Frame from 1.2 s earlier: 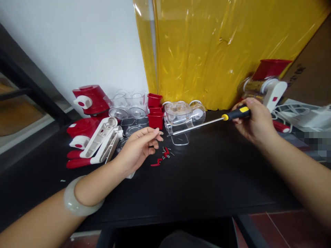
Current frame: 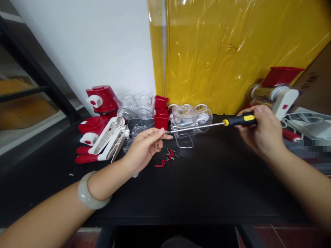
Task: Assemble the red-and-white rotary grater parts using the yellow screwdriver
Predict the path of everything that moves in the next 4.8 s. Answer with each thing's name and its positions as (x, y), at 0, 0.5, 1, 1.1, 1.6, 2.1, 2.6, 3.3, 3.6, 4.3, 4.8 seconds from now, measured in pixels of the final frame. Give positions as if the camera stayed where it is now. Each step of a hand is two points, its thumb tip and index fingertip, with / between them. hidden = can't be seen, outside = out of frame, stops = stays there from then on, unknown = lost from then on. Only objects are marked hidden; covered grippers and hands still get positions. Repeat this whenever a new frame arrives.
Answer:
yellow and black screwdriver: (226, 123) (225, 122) (222, 124) (221, 124) (221, 123) (228, 120) (245, 110) (250, 107) (254, 105) (249, 110) (250, 111)
clear plastic grater housing: (184, 123) (184, 123) (184, 123) (184, 123) (184, 123) (184, 123) (186, 123) (180, 122) (179, 124) (181, 129) (181, 132)
small metal screw: (167, 132) (167, 131) (167, 132) (166, 131) (166, 131) (170, 129) hidden hidden hidden (196, 115) (194, 119)
left hand: (165, 130)/(164, 136) (166, 131)/(166, 137) (166, 132)/(166, 138) (166, 132)/(165, 137) (166, 132)/(166, 138) (161, 126)/(163, 126) (185, 135)/(172, 110) (179, 135)/(175, 111) (178, 135)/(174, 111) (180, 140)/(181, 113) (179, 141)/(182, 115)
right hand: (252, 108)/(252, 113) (249, 110)/(252, 113) (251, 111)/(242, 115) (245, 113)/(241, 115) (240, 113)/(239, 115) (249, 109)/(247, 112) (273, 96)/(267, 103) (278, 93)/(272, 102) (281, 93)/(278, 100) (274, 96)/(272, 103) (273, 97)/(272, 103)

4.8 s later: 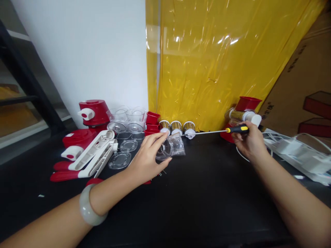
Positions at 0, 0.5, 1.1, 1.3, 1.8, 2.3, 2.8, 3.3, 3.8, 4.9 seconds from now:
yellow and black screwdriver: (228, 130) (226, 131) (229, 130) (230, 130) (228, 130) (216, 129) (213, 130) (214, 128) (213, 126) (216, 128)
left hand: (168, 157)/(171, 132) (169, 159)/(172, 134) (169, 159)/(172, 135) (169, 158)/(172, 135) (169, 158)/(172, 134) (169, 152)/(168, 129) (170, 150)/(169, 132) (167, 156)/(168, 130) stops
right hand: (243, 120)/(243, 125) (241, 121)/(242, 125) (247, 122)/(248, 123) (251, 121)/(251, 123) (247, 121)/(248, 123) (233, 120)/(234, 124) (230, 119)/(229, 125) (226, 121)/(230, 126) (227, 121)/(232, 123) (237, 121)/(237, 124)

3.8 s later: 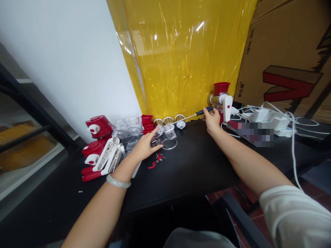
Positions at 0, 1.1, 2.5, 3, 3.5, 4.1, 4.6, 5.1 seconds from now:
right hand: (204, 108)/(209, 108) (212, 106)/(213, 108) unknown

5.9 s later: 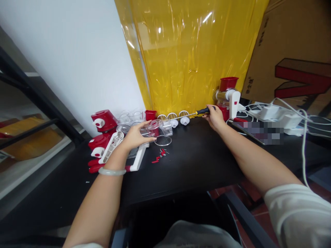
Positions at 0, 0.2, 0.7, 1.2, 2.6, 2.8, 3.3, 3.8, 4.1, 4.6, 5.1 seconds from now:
left hand: (155, 139)/(152, 121) (155, 139)/(151, 122) (154, 139)/(151, 121) (153, 131)/(152, 121) (151, 128)/(152, 121) stops
right hand: (207, 104)/(208, 106) (207, 106)/(207, 107) (205, 108)/(206, 110) (206, 109)/(206, 111) (206, 106)/(205, 112) (209, 109)/(204, 112) (207, 112)/(205, 111) (209, 106)/(206, 113) (209, 111)/(204, 111) (207, 106)/(207, 114) (206, 110)/(204, 111)

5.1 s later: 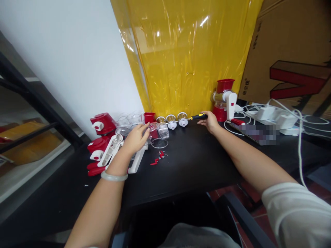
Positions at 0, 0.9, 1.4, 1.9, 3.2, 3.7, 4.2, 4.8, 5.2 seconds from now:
yellow and black screwdriver: (191, 118) (191, 118) (191, 119) (192, 117) (174, 108) (173, 108) (204, 100) (197, 113) (195, 113)
clear plastic grater housing: (158, 132) (158, 132) (157, 133) (157, 133) (150, 120) (152, 122) (149, 125) (155, 130) (155, 131)
left hand: (149, 130)/(150, 124) (149, 129)/(150, 124) (149, 129)/(150, 123) (149, 129)/(150, 123) (144, 123)/(140, 119) (146, 125)/(140, 118) (143, 127)/(137, 118) (152, 134)/(148, 122) (151, 133)/(148, 122)
right hand: (204, 112)/(202, 112) (205, 111)/(201, 113) (205, 112)/(200, 113) (206, 109)/(203, 115) (158, 106)/(160, 104) (156, 103)/(159, 104) (223, 84)/(219, 87) (212, 103)/(210, 107) (212, 103)/(209, 107)

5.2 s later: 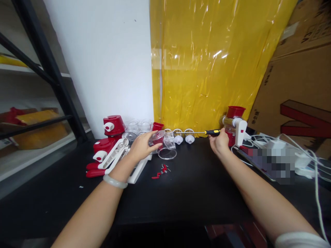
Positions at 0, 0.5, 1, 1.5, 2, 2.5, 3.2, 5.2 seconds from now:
yellow and black screwdriver: (205, 132) (203, 133) (202, 134) (199, 136) (198, 137) (197, 137) (198, 136) hidden
clear plastic grater housing: (163, 142) (164, 143) (163, 145) (162, 146) (163, 145) (167, 145) (169, 144) (166, 132)
left hand: (160, 144)/(158, 132) (162, 145)/(159, 133) (161, 147)/(159, 134) (161, 147)/(159, 135) (161, 145)/(159, 134) (178, 148)/(165, 135) (175, 144)/(166, 136) (172, 137)/(165, 119)
right hand: (223, 126)/(220, 129) (221, 125)/(219, 129) (219, 127)/(214, 131) (213, 133)/(210, 132) (213, 134)/(207, 135) (210, 135)/(207, 134) (212, 135)/(210, 134) unknown

